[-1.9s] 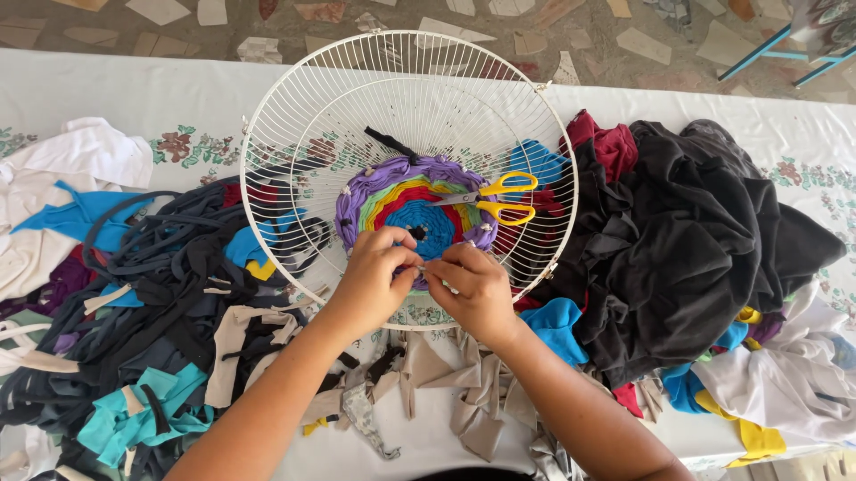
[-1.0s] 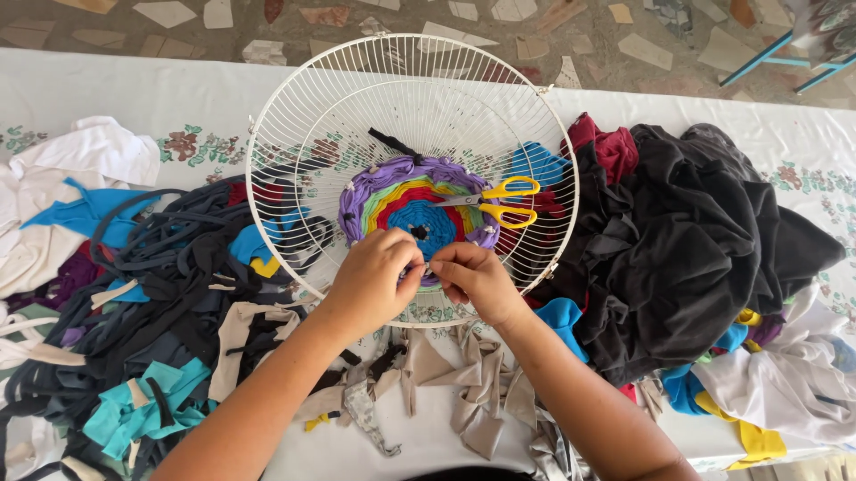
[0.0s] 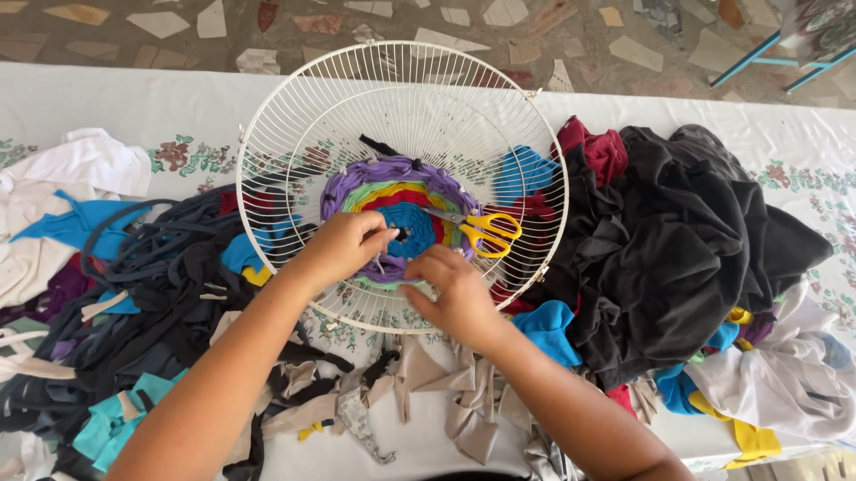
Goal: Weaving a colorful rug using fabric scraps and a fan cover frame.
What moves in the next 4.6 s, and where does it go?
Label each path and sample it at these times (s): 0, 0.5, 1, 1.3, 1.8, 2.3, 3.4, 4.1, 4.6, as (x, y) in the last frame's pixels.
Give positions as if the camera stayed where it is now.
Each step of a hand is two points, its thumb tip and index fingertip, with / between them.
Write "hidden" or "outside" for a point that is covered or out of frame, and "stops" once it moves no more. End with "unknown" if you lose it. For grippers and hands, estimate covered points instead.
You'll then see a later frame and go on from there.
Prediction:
left hand: (397, 234)/(380, 243) (412, 257)/(399, 260) (386, 285)/(395, 259) (382, 281)/(387, 268) (403, 269)/(384, 267) (397, 254)/(380, 253) (386, 278)/(387, 276) (386, 278)/(379, 271) (376, 279)/(367, 274)
right hand: (409, 284)/(413, 273) (416, 290)/(425, 288) (404, 286)/(408, 279) (419, 287)/(422, 279) (414, 291)/(420, 286) (412, 313)/(417, 307) (395, 269)/(388, 266) (387, 268)/(383, 264) (380, 273)/(376, 265)

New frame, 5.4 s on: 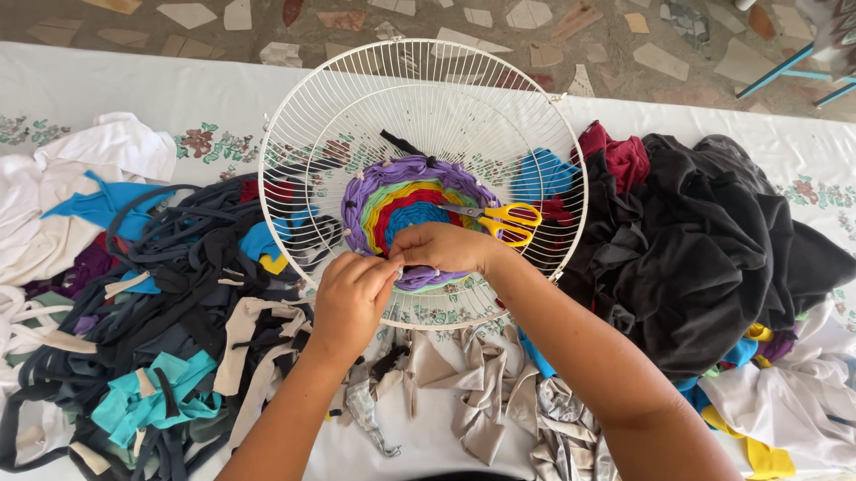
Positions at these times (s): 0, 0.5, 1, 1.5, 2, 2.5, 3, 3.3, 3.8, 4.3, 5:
yellow-handled scissors: (494, 219) (494, 219) (494, 219) (494, 219) (494, 219) (494, 219) (494, 219) (494, 219) (494, 219) (494, 219) (497, 301)
left hand: (397, 276)/(398, 259) (393, 273)/(390, 267) (385, 280)/(377, 272) (395, 265)/(400, 263) (399, 266)/(403, 266) (402, 269)/(404, 268) (398, 281)/(395, 279) (402, 290)/(396, 288) (414, 287)/(399, 285) (408, 286)/(398, 290) (397, 302)/(389, 298)
right hand: (398, 265)/(397, 271) (396, 263)/(396, 271) (400, 280)/(394, 272) (407, 276)/(409, 260) (411, 275)/(417, 264) (411, 276)/(415, 267) (427, 261)/(422, 251) (430, 268)/(430, 257) (426, 281)/(429, 271) (428, 267)/(426, 262) (513, 314)/(489, 288)

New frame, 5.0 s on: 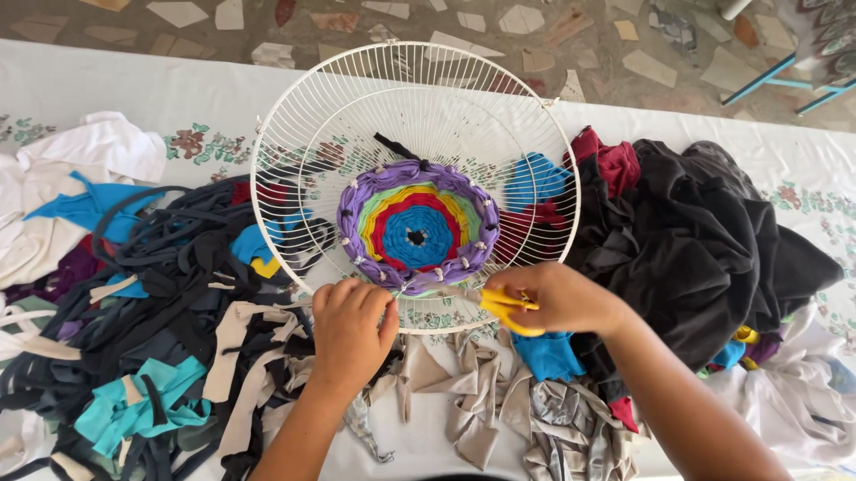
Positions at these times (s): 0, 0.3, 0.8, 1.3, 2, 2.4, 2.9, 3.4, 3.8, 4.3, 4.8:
colorful woven fabric basket: (417, 228) (417, 230) (417, 227) (418, 225) (420, 227) (414, 224) (416, 226) (417, 226) (413, 227) (423, 225) (426, 201)
yellow-handled scissors: (495, 303) (479, 323) (464, 316) (456, 314) (500, 301) (481, 294) (451, 284) (449, 287) (541, 207) (541, 181) (541, 181)
left hand: (395, 304)/(387, 300) (394, 309)/(386, 309) (399, 309)/(393, 306) (399, 307)/(394, 305) (389, 307)/(367, 304) (409, 274)/(406, 269) (406, 271)/(405, 267) (418, 267)/(412, 260) (358, 215)/(333, 183) (371, 222)/(364, 190) (400, 241)/(379, 189)
right hand: (510, 316)/(486, 291) (497, 342)/(480, 323) (461, 329)/(456, 327) (454, 330)/(447, 321) (515, 322)/(495, 285) (499, 313)/(481, 273) (470, 304)/(449, 268) (467, 307)/(452, 275) (534, 219)/(529, 193) (475, 226)/(485, 183) (469, 218)/(471, 188)

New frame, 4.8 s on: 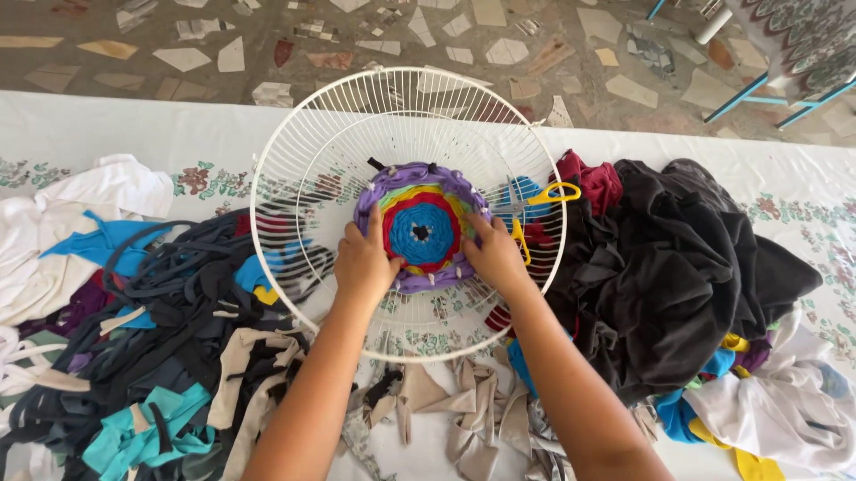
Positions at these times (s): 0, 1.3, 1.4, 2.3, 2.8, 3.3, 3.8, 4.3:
colorful woven fabric basket: (423, 227) (447, 259) (438, 274) (472, 388) (468, 390) (456, 385) (458, 399) (460, 394)
small black fabric scrap: hidden hidden hidden (436, 353) (436, 353) (435, 374) (406, 281) hidden
left hand: (398, 267)/(377, 216) (392, 257)/(377, 217) (388, 242)/(372, 203) (425, 327)/(444, 307) (426, 327)/(453, 299) (419, 300)/(429, 289) (429, 297)/(448, 304) (428, 308)/(439, 311)
right hand: (466, 242)/(466, 213) (516, 233)/(513, 221) (483, 245)/(490, 213) (481, 239)/(467, 247) (492, 246)/(458, 254) (453, 392)/(431, 367) (434, 293)/(432, 279) (435, 328)/(427, 317)

